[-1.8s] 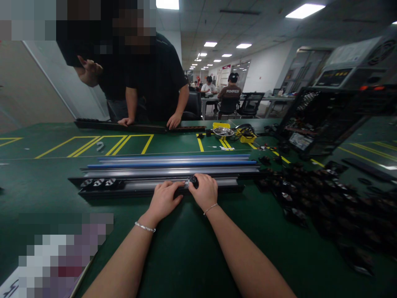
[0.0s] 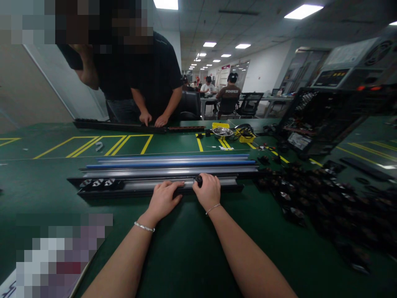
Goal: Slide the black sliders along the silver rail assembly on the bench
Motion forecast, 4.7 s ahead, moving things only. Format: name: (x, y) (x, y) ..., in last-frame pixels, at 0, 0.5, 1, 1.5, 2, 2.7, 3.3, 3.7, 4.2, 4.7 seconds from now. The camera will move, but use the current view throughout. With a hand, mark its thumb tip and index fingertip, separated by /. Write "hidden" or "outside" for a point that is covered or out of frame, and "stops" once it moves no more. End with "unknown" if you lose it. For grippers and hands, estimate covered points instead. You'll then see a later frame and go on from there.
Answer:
black slider with white-marked top: (198, 180) (199, 180) (201, 180) (207, 180) (209, 179) (211, 179) (211, 178) (212, 179) stops
right hand: (197, 181)/(198, 177) (196, 181)/(199, 177) (198, 180)/(201, 178) (204, 180)/(206, 177) (206, 180)/(208, 178) (209, 180)/(210, 178) (209, 181)/(211, 178) (210, 180)/(211, 177) (211, 180)/(212, 178) (213, 180)/(214, 178)

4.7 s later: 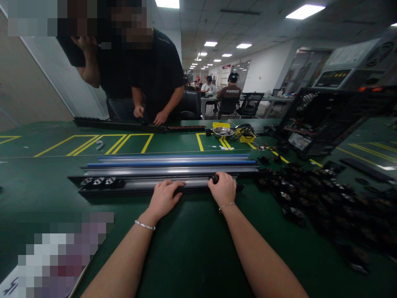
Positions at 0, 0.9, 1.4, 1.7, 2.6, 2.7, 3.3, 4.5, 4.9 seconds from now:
black slider with white-marked top: (215, 178) (224, 178) (227, 178) (228, 178) (231, 177) (231, 177) (232, 177) (234, 178) (236, 178)
right hand: (213, 180)/(215, 178) (222, 179)/(224, 176) (224, 179)/(226, 175) (226, 179)/(228, 175) (228, 179)/(230, 175) (228, 179)/(230, 175) (229, 179)/(231, 175) (231, 179)/(233, 175) (232, 179)/(235, 174)

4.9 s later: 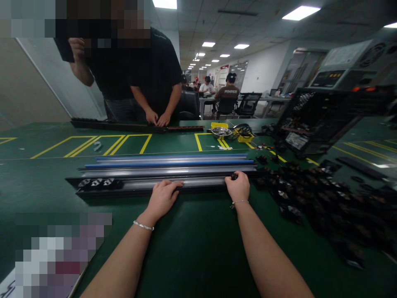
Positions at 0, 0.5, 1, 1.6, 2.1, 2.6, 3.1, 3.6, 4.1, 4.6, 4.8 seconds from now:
black slider with white-marked top: (234, 177) (237, 177) (239, 177) (247, 178) (252, 178) (255, 179) hidden hidden hidden hidden hidden
left hand: (177, 191)/(182, 185) (177, 191)/(182, 185) (177, 191)/(182, 185) (176, 191)/(182, 185) (176, 191)/(181, 185) (174, 188)/(177, 184) (140, 180)/(130, 175) (129, 183)/(120, 182) stops
right hand: (230, 178)/(233, 174) (233, 178)/(235, 173) (236, 177)/(238, 173) (244, 178)/(247, 175) (248, 180)/(250, 177) (253, 182)/(251, 176) (224, 177)/(222, 172) (221, 179)/(221, 183) (221, 179)/(222, 187) stops

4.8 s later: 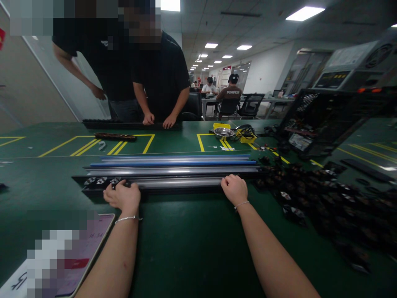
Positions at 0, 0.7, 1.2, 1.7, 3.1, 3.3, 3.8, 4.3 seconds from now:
black slider with white-marked top: (116, 182) (118, 182) (120, 182) (122, 181) (126, 180) (127, 180) (129, 181) (131, 181)
left hand: (133, 183)/(125, 181) (133, 183)/(127, 180) (133, 183)/(129, 180) (133, 183)/(130, 180) (135, 183)/(134, 180) (135, 183)/(134, 180) (137, 183)/(136, 180) (138, 183)/(137, 180)

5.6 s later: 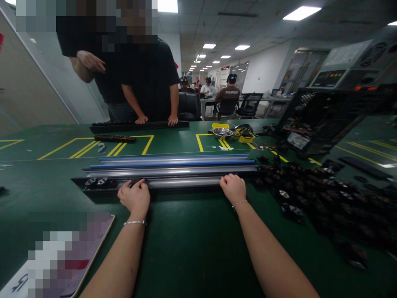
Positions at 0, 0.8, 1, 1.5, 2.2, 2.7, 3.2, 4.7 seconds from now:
black slider with white-marked top: (136, 181) (139, 181) (140, 181) (142, 181) (147, 180) (150, 180) (151, 180) (162, 180)
left hand: (142, 183)/(142, 181) (145, 183)/(145, 181) (145, 184)/(146, 181) (149, 184)/(150, 181) (152, 184)/(154, 181) (155, 184)/(157, 181) (155, 182)/(145, 178) (164, 181)/(157, 180)

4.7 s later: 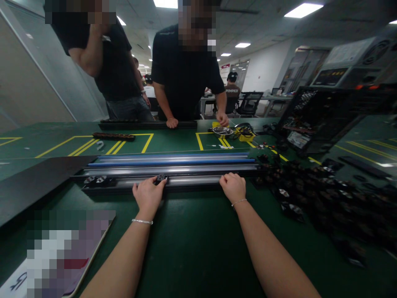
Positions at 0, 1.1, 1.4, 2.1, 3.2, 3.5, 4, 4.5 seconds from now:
black slider with white-marked top: (161, 179) (167, 179) (170, 179) (171, 179) (178, 178) (180, 178) (181, 178) (183, 179)
left hand: (163, 179)/(156, 179) (168, 180)/(163, 178) (170, 180)/(166, 179) (170, 181)/(166, 178) (174, 183)/(173, 180) (177, 185)/(176, 181) (179, 186)/(178, 181) (179, 187)/(179, 182)

